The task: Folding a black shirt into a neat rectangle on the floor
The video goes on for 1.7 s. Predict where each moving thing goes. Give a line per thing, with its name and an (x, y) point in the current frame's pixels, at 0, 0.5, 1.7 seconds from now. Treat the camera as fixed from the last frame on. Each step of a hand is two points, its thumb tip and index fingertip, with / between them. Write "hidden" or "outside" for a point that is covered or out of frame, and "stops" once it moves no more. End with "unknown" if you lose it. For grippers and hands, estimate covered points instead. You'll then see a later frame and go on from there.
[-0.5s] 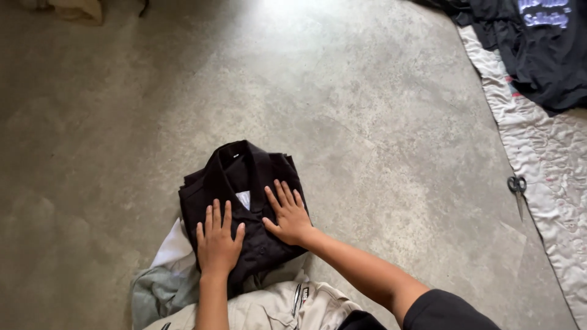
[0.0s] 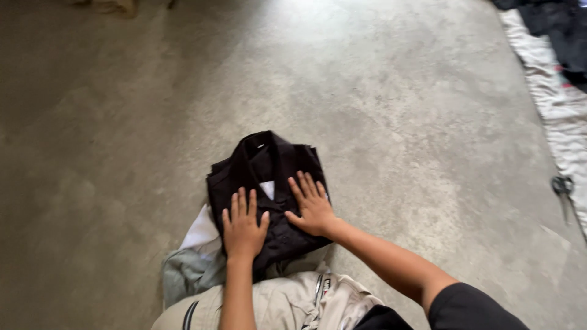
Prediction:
left hand: (267, 215)/(253, 191) (274, 215)/(261, 192) (249, 213)/(231, 196)
right hand: (286, 214)/(290, 178) (279, 212)/(287, 173) (280, 193)/(283, 166)

